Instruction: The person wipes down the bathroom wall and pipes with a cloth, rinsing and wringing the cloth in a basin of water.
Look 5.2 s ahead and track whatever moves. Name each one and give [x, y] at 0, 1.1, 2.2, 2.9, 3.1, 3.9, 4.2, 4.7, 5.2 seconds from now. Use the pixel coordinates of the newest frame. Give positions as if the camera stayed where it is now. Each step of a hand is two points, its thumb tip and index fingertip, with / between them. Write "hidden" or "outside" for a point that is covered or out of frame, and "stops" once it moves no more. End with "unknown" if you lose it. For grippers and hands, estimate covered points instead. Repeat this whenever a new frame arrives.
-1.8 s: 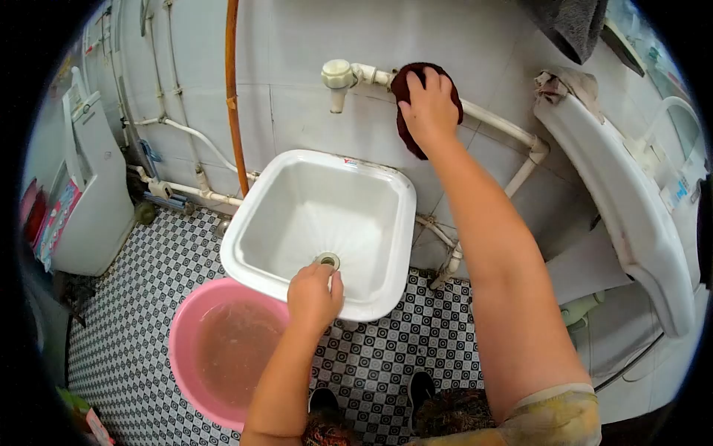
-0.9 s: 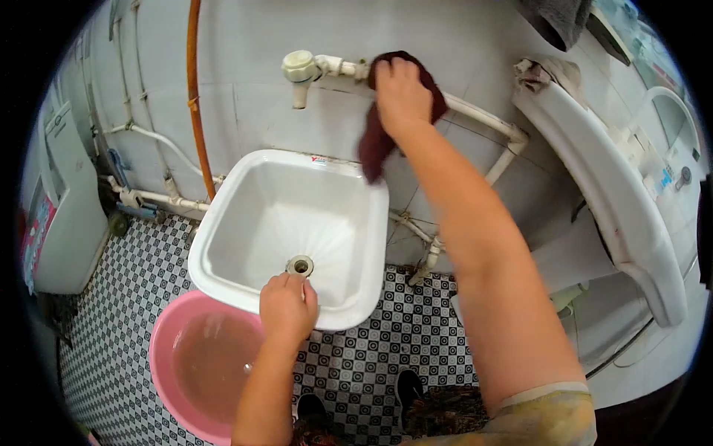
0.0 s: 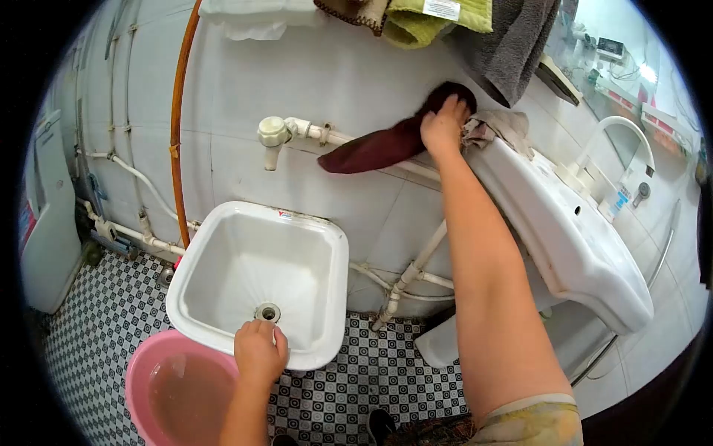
dark maroon cloth: [407, 134] [420, 109] [362, 125] [404, 146] [429, 136] [409, 231] [361, 216] [388, 205] [339, 179]
right hand: [435, 114]/[455, 93] [423, 82]/[427, 58] [364, 111]/[343, 96] [415, 141]/[406, 113] [437, 114]/[457, 87] [417, 228]/[426, 207] [366, 212]/[366, 189] [398, 204]/[394, 182] [345, 181]/[334, 164]

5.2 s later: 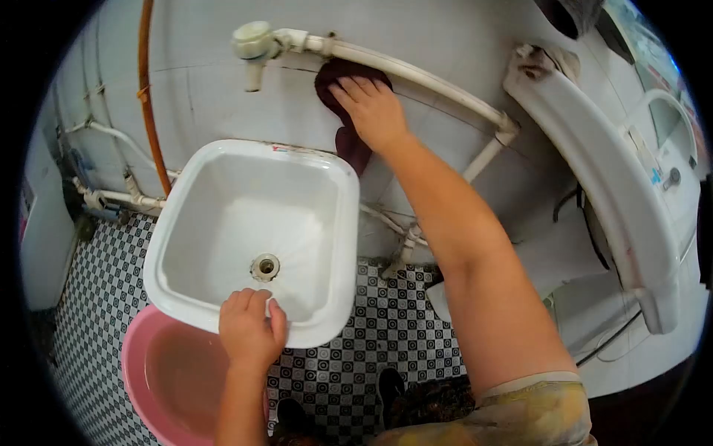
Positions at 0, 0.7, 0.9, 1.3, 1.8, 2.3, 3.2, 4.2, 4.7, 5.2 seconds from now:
dark maroon cloth: [348, 103] [433, 179] [450, 142] [430, 110] [475, 146] [472, 208] [440, 195] [528, 159] [466, 209] [502, 172]
right hand: [356, 105]/[341, 84] [448, 177]/[458, 155] [453, 133]/[459, 102] [447, 99]/[450, 76] [493, 136]/[498, 113] [475, 208]/[486, 201] [449, 182]/[470, 183] [508, 144]/[529, 141] [461, 201]/[477, 203] [495, 162]/[515, 159]

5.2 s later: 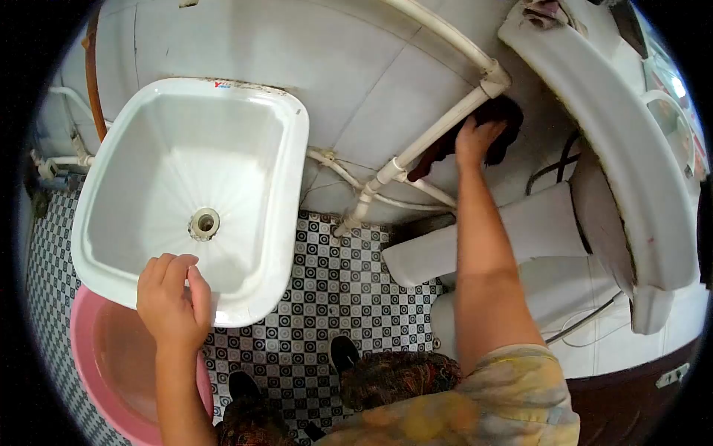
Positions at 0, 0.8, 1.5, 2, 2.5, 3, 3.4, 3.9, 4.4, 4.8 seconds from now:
dark maroon cloth: [479, 128] [393, 138] [326, 91] [339, 138] [349, 156] [321, 143] [355, 155] [373, 209] [439, 210] [424, 203]
right hand: [472, 116]/[494, 117] [405, 130]/[411, 113] [304, 111]/[301, 95] [356, 132]/[365, 108] [349, 168]/[344, 147] [332, 134]/[324, 118] [364, 139]/[361, 120] [393, 209]/[387, 193] [466, 185]/[466, 189] [442, 172]/[442, 178]

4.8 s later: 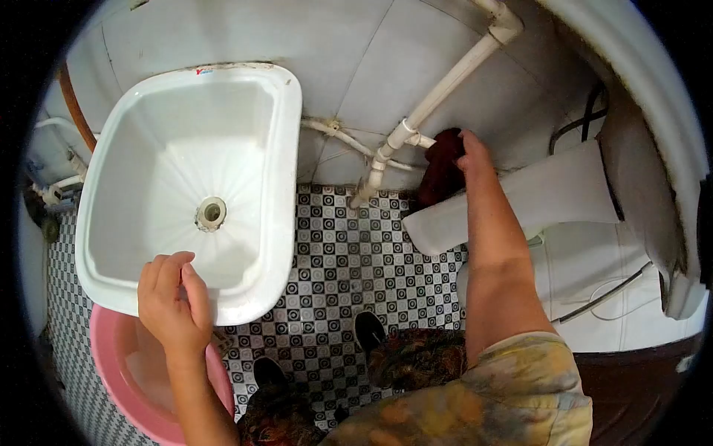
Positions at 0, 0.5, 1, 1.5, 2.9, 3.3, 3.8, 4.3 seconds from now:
dark maroon cloth: [442, 166] [439, 147] [453, 184] [402, 276] [432, 126] [473, 149] [450, 126] [413, 196]
left hand: [183, 269]/[187, 259] [183, 270]/[185, 263] [184, 272]/[185, 267] [334, 329]/[324, 268] [283, 284]/[283, 252] [274, 294]/[253, 257] stops
right hand: [459, 132]/[459, 139] [464, 121]/[455, 119] [496, 165]/[475, 144] [439, 251]/[405, 236] [438, 123]/[443, 102] [480, 154]/[474, 135] [478, 122]/[482, 102] [425, 168]/[405, 148]

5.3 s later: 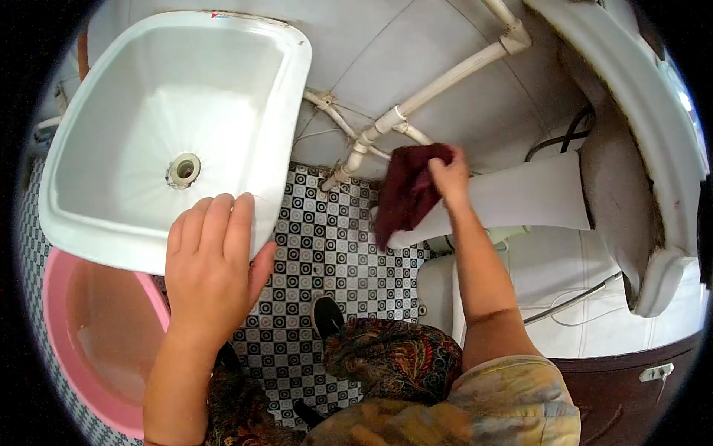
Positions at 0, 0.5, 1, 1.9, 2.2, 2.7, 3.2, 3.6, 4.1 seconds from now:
dark maroon cloth: [410, 190] [431, 162] [434, 127] [389, 216] [344, 250] [253, 382] [310, 423] [472, 427] [432, 396]
left hand: [255, 248]/[245, 196] [257, 244]/[250, 191] [259, 243]/[246, 193] [332, 296]/[333, 250] [367, 309]/[335, 218] [78, 321]/[251, 263] [122, 420]/[315, 361] outside/[551, 366] [369, 400]/[471, 347]
right hand: [433, 161]/[442, 148] [446, 134]/[461, 137] [465, 118]/[461, 110] [444, 176]/[419, 164] [392, 231]/[359, 192] [418, 307]/[398, 252] [567, 283]/[565, 258] unknown

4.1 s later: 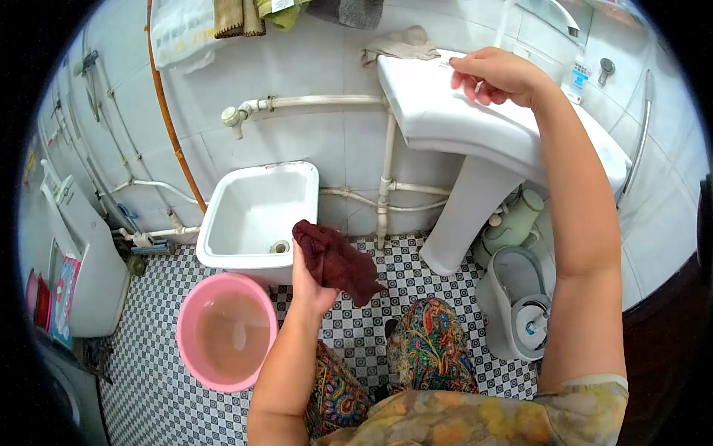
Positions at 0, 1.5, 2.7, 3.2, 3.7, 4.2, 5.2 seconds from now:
dark maroon cloth: [336, 262] [433, 205] [417, 191] [408, 185] [405, 186] [357, 172] [300, 232]
left hand: [296, 237]/[330, 232] [438, 217]/[438, 145] [434, 143]/[428, 100] [429, 138]/[429, 96] [423, 137]/[431, 97] [358, 128]/[384, 91] [274, 216]/[288, 213]
right hand: [452, 62]/[463, 89] [455, 5]/[442, 55] [535, 26]/[544, 63] [558, 73]/[543, 74] [472, 116]/[457, 92] [471, 120]/[462, 93] [602, 95]/[552, 67]

